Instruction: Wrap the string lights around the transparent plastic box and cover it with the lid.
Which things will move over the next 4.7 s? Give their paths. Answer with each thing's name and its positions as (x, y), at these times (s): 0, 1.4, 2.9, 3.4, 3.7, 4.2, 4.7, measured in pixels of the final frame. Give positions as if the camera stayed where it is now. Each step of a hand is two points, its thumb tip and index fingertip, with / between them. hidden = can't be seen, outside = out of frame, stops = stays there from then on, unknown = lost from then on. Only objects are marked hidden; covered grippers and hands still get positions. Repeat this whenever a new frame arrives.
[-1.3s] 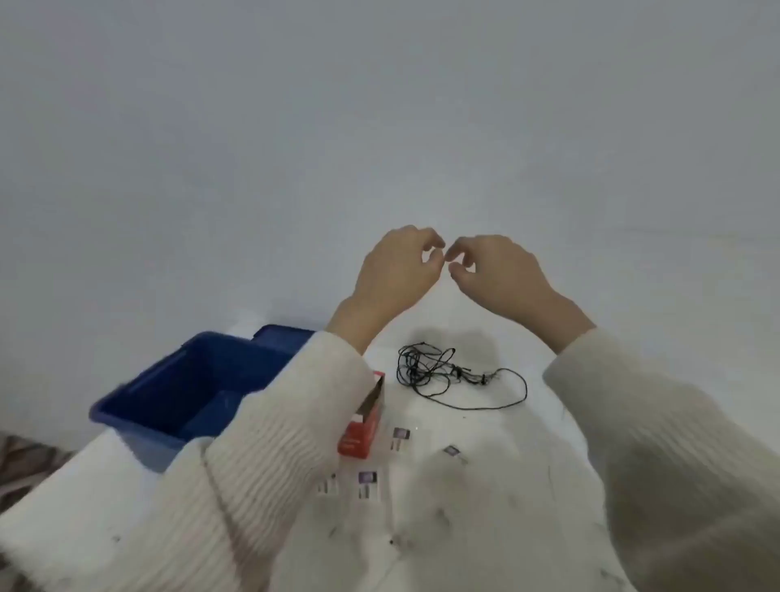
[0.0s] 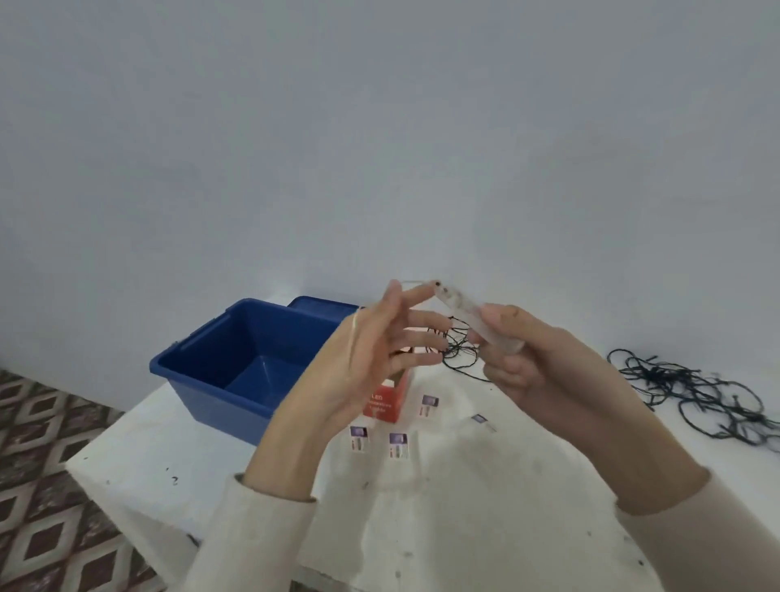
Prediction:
string lights with clear battery box: (478, 319) (552, 168) (575, 170) (580, 204) (552, 239) (571, 217) (571, 245)
left hand: (410, 283)/(446, 292) (518, 215)/(543, 199) (545, 225)/(571, 222) (554, 196)/(556, 208) (550, 188)/(553, 198) (552, 246)/(566, 267) (544, 275)/(549, 276)
right hand: (488, 317)/(474, 318) (593, 167)/(574, 161) (591, 178)/(601, 165) (584, 211)/(601, 189) (566, 248)/(575, 227) (624, 219)/(581, 198) (577, 228)/(593, 230)

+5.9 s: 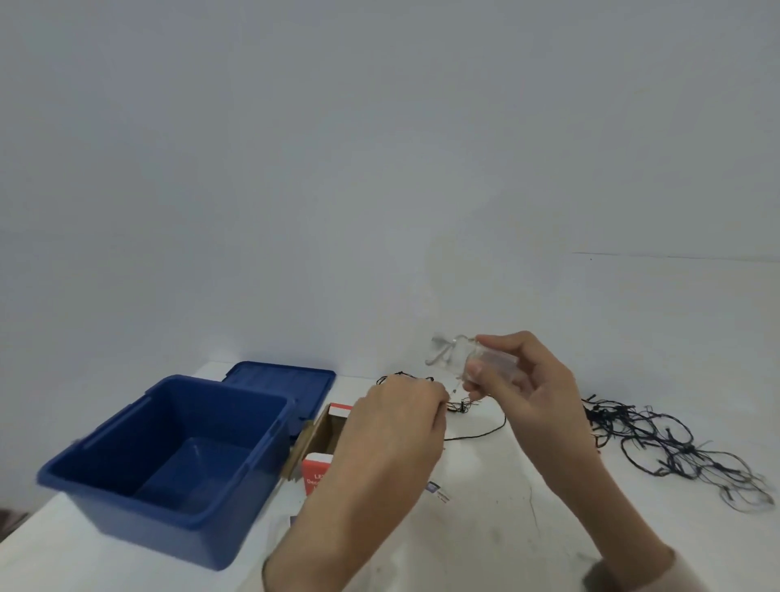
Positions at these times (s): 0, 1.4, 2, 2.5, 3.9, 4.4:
string lights with clear battery box: (475, 359) (417, 472) (462, 427) (480, 425) (474, 423) (438, 435)
clear plastic case with purple label: hidden (342, 546) (407, 452) (429, 443) (436, 445) (427, 440)
left hand: (442, 375)/(440, 402) (355, 586)/(359, 486) (448, 471)/(385, 402) (446, 446)/(435, 418) (434, 408)/(441, 388) (415, 402)/(436, 391)
right hand: (470, 364)/(476, 347) (413, 472)/(426, 465) (466, 424)/(475, 429) (477, 419)/(490, 428) (470, 416)/(478, 419) (463, 458)/(455, 446)

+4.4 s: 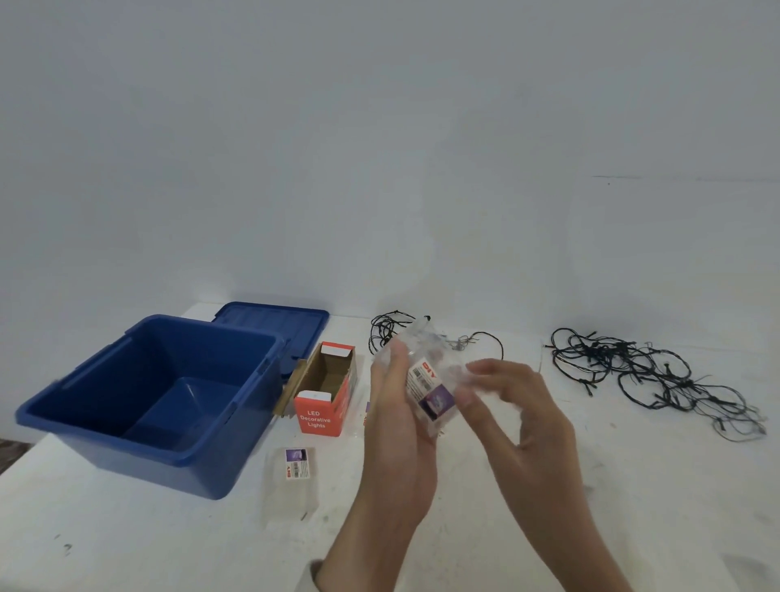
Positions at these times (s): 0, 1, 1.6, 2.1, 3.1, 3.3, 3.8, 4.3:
string lights with clear battery box: (434, 370) (441, 372) (431, 374) (456, 382) (372, 487) (374, 487) (362, 491) (362, 491)
clear plastic case with purple label: (422, 376) (431, 384) (426, 382) (458, 385) (373, 486) (374, 486) (365, 490) (365, 490)
left hand: (409, 336)/(432, 325) (419, 332)/(436, 328) (417, 338)/(424, 325) (445, 358)/(440, 335) (384, 503)/(384, 444) (381, 497)/(380, 440) (527, 506)/(518, 461) (598, 542)/(567, 485)
right hand: (461, 395)/(453, 382) (475, 382)/(475, 345) (472, 394)/(444, 357) (436, 426)/(475, 317) (396, 497)/(369, 434) (402, 489)/(381, 446) (551, 483)/(514, 453) (589, 519)/(549, 486)

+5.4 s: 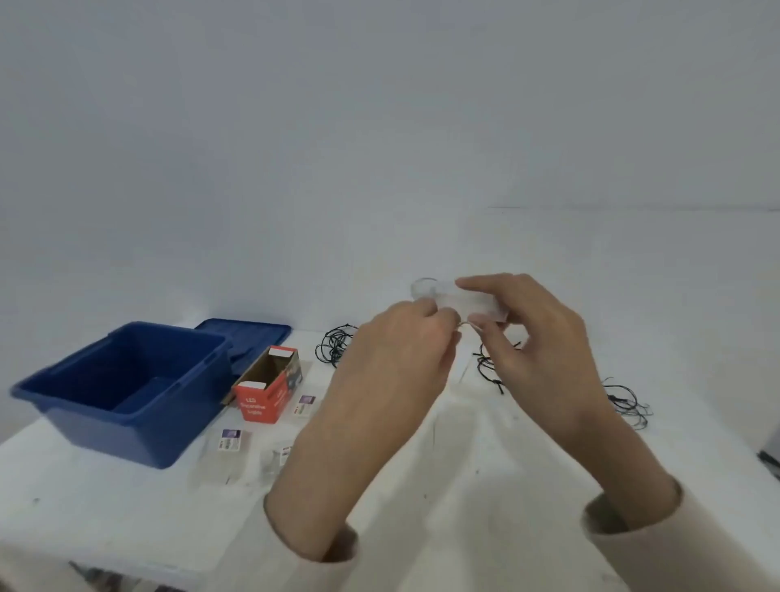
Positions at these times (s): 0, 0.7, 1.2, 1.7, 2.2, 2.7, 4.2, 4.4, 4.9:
string lights with clear battery box: (461, 303) (485, 377) (463, 319) (466, 252) (462, 312) (462, 295) (460, 298) (479, 283) (454, 340)
left hand: (462, 314)/(459, 311) (508, 344)/(505, 342) (467, 311)/(458, 313) (459, 293)/(482, 300) (457, 250)/(460, 260) (435, 305)/(445, 317) (460, 332)/(472, 329) (468, 354)/(483, 339) (463, 300)/(463, 308)
right hand: (476, 311)/(459, 275) (511, 402)/(488, 369) (489, 343)/(464, 297) (496, 258)/(488, 236) (479, 311)/(461, 304) (503, 303)/(486, 292) (497, 313)/(485, 300) (496, 294)/(499, 283) (473, 344)/(472, 338)

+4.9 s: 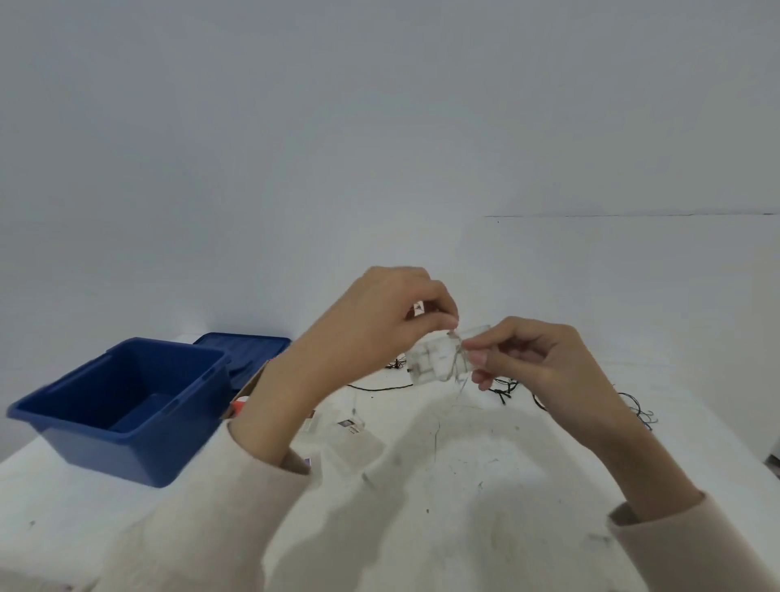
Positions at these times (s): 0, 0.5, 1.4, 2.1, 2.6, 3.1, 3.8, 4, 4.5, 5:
string lights with clear battery box: (448, 355) (451, 363) (466, 334) (444, 344) (446, 326) (429, 361) (423, 380) (418, 391) (409, 386) (417, 388)
clear plastic case with purple label: (355, 441) (355, 441) (355, 441) (355, 441) (355, 441) (355, 441) (355, 441) (355, 441) (355, 441) (367, 398)
left hand: (456, 315)/(457, 323) (460, 330)/(472, 338) (454, 329)/(449, 338) (439, 360)/(453, 361) (437, 370)/(454, 379) (435, 328)/(432, 333) (431, 372)/(444, 363) (425, 389)/(442, 371) (365, 368)/(361, 365) (394, 421)/(352, 372)
right hand: (468, 359)/(466, 354) (497, 366)/(486, 357) (467, 339)/(462, 335) (483, 349)/(472, 338) (461, 329)/(455, 320) (452, 359)/(446, 357) (437, 391)/(433, 360) (418, 397)/(407, 371) (411, 380)/(407, 376) (423, 385)/(420, 382)

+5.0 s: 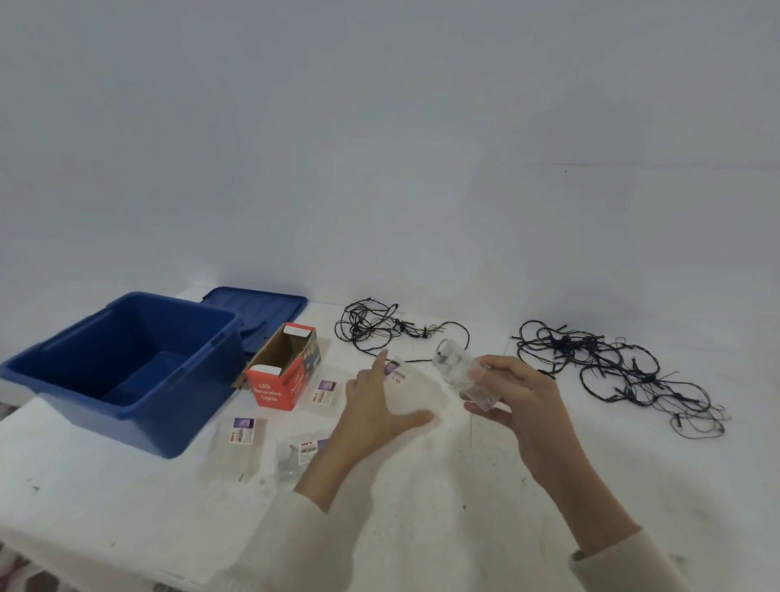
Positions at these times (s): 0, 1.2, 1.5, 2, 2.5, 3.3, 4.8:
string lights with clear battery box: (466, 375) (536, 377) (540, 383) (518, 404) (483, 410) (465, 411) (476, 402)
clear plastic case with purple label: (409, 388) (502, 417) (526, 428) (527, 443) (507, 444) (482, 449) (520, 467)
left hand: (432, 406)/(382, 346) (470, 360)/(488, 365) (484, 357)/(500, 355) (474, 359)/(495, 358) (469, 368)/(479, 376) (438, 355)/(465, 375) (468, 349)/(481, 361)
right hand: (473, 372)/(470, 368) (554, 373)/(543, 368) (551, 378)/(544, 375) (524, 409)/(536, 424) (507, 414)/(486, 412) (479, 431)/(470, 415) (555, 418)/(531, 374)

